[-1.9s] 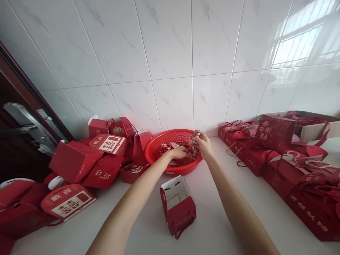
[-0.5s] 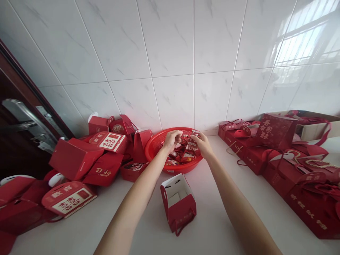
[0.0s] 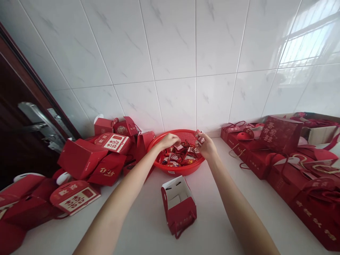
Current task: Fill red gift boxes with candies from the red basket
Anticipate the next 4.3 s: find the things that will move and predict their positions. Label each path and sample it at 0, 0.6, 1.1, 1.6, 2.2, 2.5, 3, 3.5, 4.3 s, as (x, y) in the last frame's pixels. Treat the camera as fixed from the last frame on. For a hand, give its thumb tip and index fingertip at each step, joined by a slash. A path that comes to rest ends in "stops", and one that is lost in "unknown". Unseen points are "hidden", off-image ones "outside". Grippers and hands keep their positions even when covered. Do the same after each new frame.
handful of red-wrapped candies: (200, 138) (198, 140) (195, 141) (199, 137) (199, 138) (199, 137) (192, 139) (195, 140) (196, 143)
small red candy packet: hidden hidden hidden hidden hidden hidden (131, 208) (131, 208) (145, 207)
left hand: (181, 142)/(179, 145) (181, 157)/(183, 151) (180, 139)/(177, 131) (184, 144)/(187, 142) (181, 163)/(182, 161) (183, 155)/(182, 156) (178, 150)/(179, 150) (171, 168)/(168, 172) (152, 210)/(154, 207)
right hand: (197, 133)/(199, 134) (196, 134)/(198, 135) (194, 135)/(196, 135) (199, 132)/(200, 131) (199, 133)/(200, 132) (199, 133)/(199, 131) (192, 135)/(192, 134) (188, 140)/(189, 139) (189, 142)/(192, 141)

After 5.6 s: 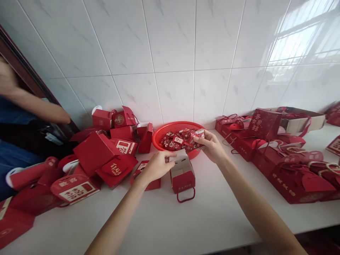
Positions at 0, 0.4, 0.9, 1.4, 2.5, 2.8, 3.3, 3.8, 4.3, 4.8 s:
red gift box with gold emblem and cord handles: (182, 176) (186, 171) (186, 174) (184, 175) (186, 183) (188, 182) (189, 184) (189, 185) (189, 185) (183, 181)
handful of red-wrapped candies: (197, 138) (187, 153) (183, 152) (183, 164) hidden hidden hidden hidden hidden hidden
left hand: (172, 164)/(179, 156) (171, 165)/(181, 150) (171, 166)/(180, 153) (170, 170)/(185, 155) (170, 168)/(180, 159) (174, 169)/(183, 162) (188, 175)/(187, 160) (187, 176)/(183, 173) (191, 176)/(183, 176) (185, 172)/(172, 172)
right hand: (194, 138)/(193, 134) (185, 160)/(186, 158) (178, 160)/(183, 158) (180, 168)/(182, 169) (194, 173)/(194, 176) (193, 164)/(192, 168) (194, 169)/(189, 160) (191, 165)/(190, 168) (194, 162)/(193, 163) (192, 172)/(191, 166)

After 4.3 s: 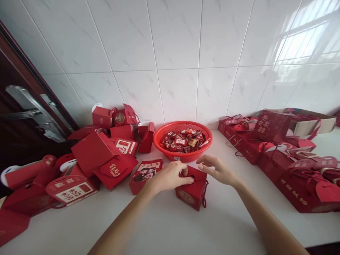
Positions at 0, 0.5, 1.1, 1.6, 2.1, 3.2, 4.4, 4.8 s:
red gift box with gold emblem and cord handles: (192, 189) (185, 185) (183, 186) (184, 187) (182, 190) (190, 183) (257, 122) (251, 127)
left hand: (194, 180)/(185, 179) (188, 175)/(174, 175) (184, 176)/(176, 177) (193, 180)/(190, 177) (192, 177)/(191, 167) (196, 173)/(192, 141) (196, 177)/(200, 167) (194, 177)/(199, 168)
right hand: (197, 165)/(196, 165) (195, 176)/(193, 168) (193, 175)/(198, 177) (195, 172)/(199, 178) (205, 180)/(204, 173) (195, 153)/(191, 147) (258, 103)/(257, 101) (251, 114)/(249, 113)

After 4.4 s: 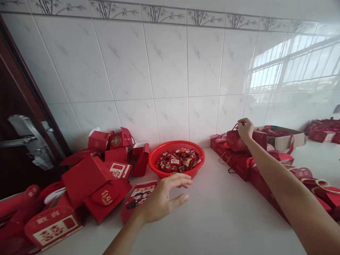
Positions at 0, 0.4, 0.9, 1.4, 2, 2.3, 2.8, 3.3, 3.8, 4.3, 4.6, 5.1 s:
red gift box with gold emblem and cord handles: (237, 141) (234, 146) (230, 146) stops
red gift box with cartoon wedding couple: (140, 198) (140, 198) (140, 198) (140, 198) (151, 213) (153, 206) (159, 217) (166, 200) (168, 214) stops
left hand: (189, 197)/(193, 186) (188, 197)/(193, 188) (187, 198)/(192, 190) (136, 189)/(139, 182) (152, 213)/(146, 190) (146, 203)/(142, 185) (150, 187)/(152, 177) (163, 183)/(162, 184) (166, 172)/(169, 174) (176, 161)/(178, 159) (177, 165)/(177, 160) (178, 158)/(177, 152)
right hand: (239, 124)/(238, 123) (235, 133)/(234, 132) (229, 134)/(228, 135) (209, 139)/(207, 138) (158, 202)/(161, 205) (163, 212)/(169, 208) (171, 224)/(178, 217) (178, 213)/(174, 204) (184, 214)/(184, 208) (187, 199)/(187, 204) (188, 194)/(186, 199) (179, 157)/(176, 152)

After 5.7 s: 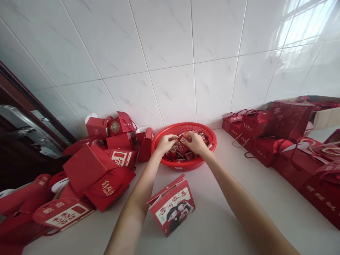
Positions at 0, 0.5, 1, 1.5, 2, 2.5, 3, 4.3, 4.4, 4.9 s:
handful of red-wrapped candies: (185, 139) (189, 137) (190, 137) (190, 136) (190, 135) (193, 134) stops
left hand: (177, 141)/(180, 138) (177, 145)/(180, 143) (176, 144)/(180, 138) (176, 137)/(176, 136) (173, 137)/(175, 135) (179, 136)/(181, 135) (179, 142)/(184, 143) (175, 133)/(177, 140) (175, 136)/(180, 138) (185, 142)/(183, 142)
right hand: (185, 141)/(186, 141) (187, 137)/(190, 137) (189, 137)/(192, 137) (189, 137)/(191, 137) (189, 136)/(190, 137) (188, 129)/(191, 134) (193, 124)/(195, 131) stops

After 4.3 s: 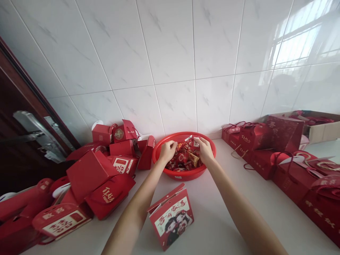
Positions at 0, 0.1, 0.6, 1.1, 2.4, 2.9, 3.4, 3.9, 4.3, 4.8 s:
small red-wrapped candy: hidden hidden hidden hidden hidden hidden hidden hidden (178, 148) (165, 161)
left hand: (176, 142)/(178, 149) (177, 145)/(180, 147) (186, 151)/(183, 151) (183, 145)/(180, 149) (171, 158)/(177, 156) (176, 164)/(180, 154) (176, 159)/(181, 155) (184, 162)/(183, 161) (183, 144)/(179, 149) (164, 157)/(162, 159)

